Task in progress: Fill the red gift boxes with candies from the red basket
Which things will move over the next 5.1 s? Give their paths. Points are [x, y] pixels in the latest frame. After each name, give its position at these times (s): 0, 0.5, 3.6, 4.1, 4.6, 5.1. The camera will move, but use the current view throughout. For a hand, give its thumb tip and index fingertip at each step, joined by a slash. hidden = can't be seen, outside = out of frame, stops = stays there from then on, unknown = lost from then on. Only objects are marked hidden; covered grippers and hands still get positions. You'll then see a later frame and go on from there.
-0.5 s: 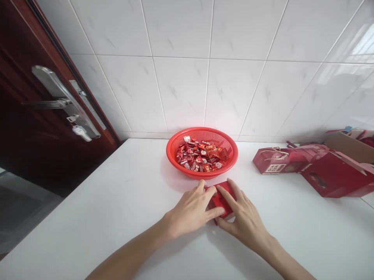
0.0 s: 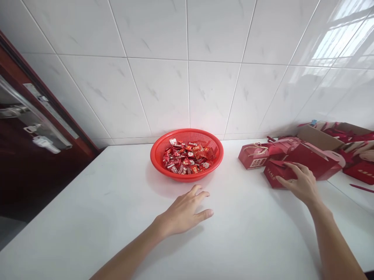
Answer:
red gift box with gold emblem: [278, 173] [281, 168] [286, 169] stops
red gift box with gold emblem: hidden hidden [190, 202] [182, 210] [185, 211] [190, 218]
left hand: [213, 211]/[210, 199] [210, 213]/[208, 200] [178, 200]/[185, 198] [178, 199]/[173, 219] [175, 204]/[176, 206] [183, 222]/[179, 211]
right hand: [277, 173]/[282, 163] [280, 164]/[283, 154] unknown

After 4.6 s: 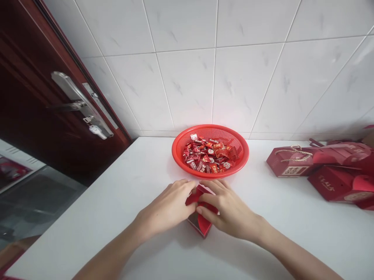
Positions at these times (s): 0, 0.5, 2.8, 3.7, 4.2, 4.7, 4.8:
red gift box with gold emblem: [202, 210] [206, 219] [216, 200] stops
left hand: [192, 201]/[193, 203] [199, 221]/[195, 209] [213, 184]/[216, 181] [201, 141]/[197, 142] [199, 139]/[196, 139] [200, 149]/[199, 144] [200, 149]/[197, 146]

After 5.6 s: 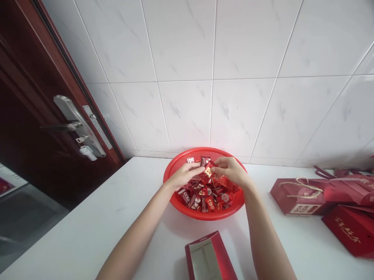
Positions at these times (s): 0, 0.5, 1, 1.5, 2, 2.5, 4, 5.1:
dark red candies with white label: hidden hidden hidden [201, 167] [200, 166] [207, 170] [213, 168] [219, 162]
left hand: [209, 169]/[209, 172] [202, 166]/[204, 172] [202, 169]/[206, 163] [202, 170]/[199, 155] [205, 173]/[201, 160] [207, 174]/[208, 172] [204, 166]/[205, 169] [197, 175]/[199, 169]
right hand: [210, 169]/[214, 170] [213, 169]/[218, 170] [212, 159]/[214, 171] [204, 173]/[211, 177] [200, 168]/[206, 174] [204, 165]/[206, 168] [208, 168]/[212, 171] [215, 158]/[217, 163]

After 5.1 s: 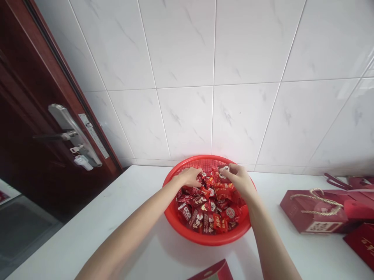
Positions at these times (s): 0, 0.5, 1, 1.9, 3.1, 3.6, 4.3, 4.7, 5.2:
dark red candies with white label: [224, 172] [226, 171] [228, 169] [230, 166] [229, 174] [239, 192] [241, 209] [247, 204] [235, 207]
orange-red wrapped candy: hidden hidden hidden hidden [202, 173] [203, 183] [204, 204] hidden hidden
red polka-dot candy packet: hidden hidden hidden hidden hidden hidden [221, 213] [209, 191] [216, 207]
left hand: [199, 185]/[201, 178] [203, 166]/[204, 173] [204, 172]/[206, 169] [204, 169]/[204, 168] [209, 181]/[205, 173] [205, 190]/[202, 163] [221, 210]/[226, 200] [205, 194]/[206, 202] [217, 208]/[216, 216]
right hand: [219, 168]/[221, 173] [222, 167]/[222, 170] [224, 165]/[224, 168] [225, 162]/[225, 163] [222, 171]/[222, 174] [231, 191]/[233, 195] [233, 209]/[234, 210] [238, 202]/[239, 202] [225, 209]/[232, 211]

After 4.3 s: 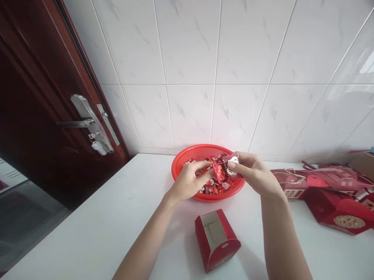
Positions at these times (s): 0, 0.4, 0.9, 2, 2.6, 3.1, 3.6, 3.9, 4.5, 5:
red gift box with gold emblem: [216, 240] [216, 240] [216, 240] [218, 243] [217, 239] [221, 235] [227, 233] stops
dark red candies with white label: [232, 165] [236, 166] [229, 168] [228, 214] [223, 209] [231, 206] [233, 213] hidden hidden hidden
orange-red wrapped candy: [208, 169] hidden hidden hidden [200, 210] [200, 210] [201, 210] [201, 210] [202, 210] [210, 216]
red polka-dot candy packet: [219, 172] [212, 160] [216, 168] [219, 235] [213, 225] [220, 220] [226, 219] [223, 221] [222, 227] [222, 227]
left hand: [219, 170]/[222, 167] [209, 161]/[209, 168] [217, 169]/[215, 177] [208, 219]/[195, 217] [202, 234]/[200, 219] [203, 235]/[196, 220] [203, 234]/[196, 222] [203, 233]/[196, 219] [202, 232]/[195, 219] [206, 230]/[206, 224]
right hand: [227, 163]/[228, 168] [230, 163]/[231, 167] [222, 167]/[226, 172] [216, 218]/[225, 225] [213, 210]/[219, 214] [218, 204]/[227, 208] [229, 207]/[234, 216] [227, 212]/[222, 224] [225, 210]/[235, 212] [224, 213]/[224, 215]

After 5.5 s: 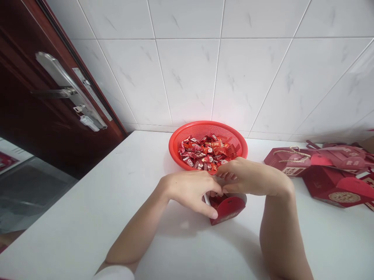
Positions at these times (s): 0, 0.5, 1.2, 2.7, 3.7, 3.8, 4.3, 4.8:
red gift box with gold emblem: [226, 203] [228, 203] [231, 204] [222, 202] [219, 202] [219, 203] [218, 201] [221, 199]
left hand: [216, 218]/[215, 209] [215, 213]/[232, 230] [227, 210]/[234, 209] [215, 207]/[217, 193] [206, 204]/[214, 197] [207, 206]/[214, 198] [210, 210]/[217, 197] [206, 210]/[218, 195]
right hand: [225, 188]/[220, 187] [231, 181]/[221, 181] [237, 176]/[213, 171] [240, 199]/[231, 194] [233, 203]/[230, 186] [234, 202]/[230, 186] [229, 206]/[231, 189] [221, 212]/[225, 190]

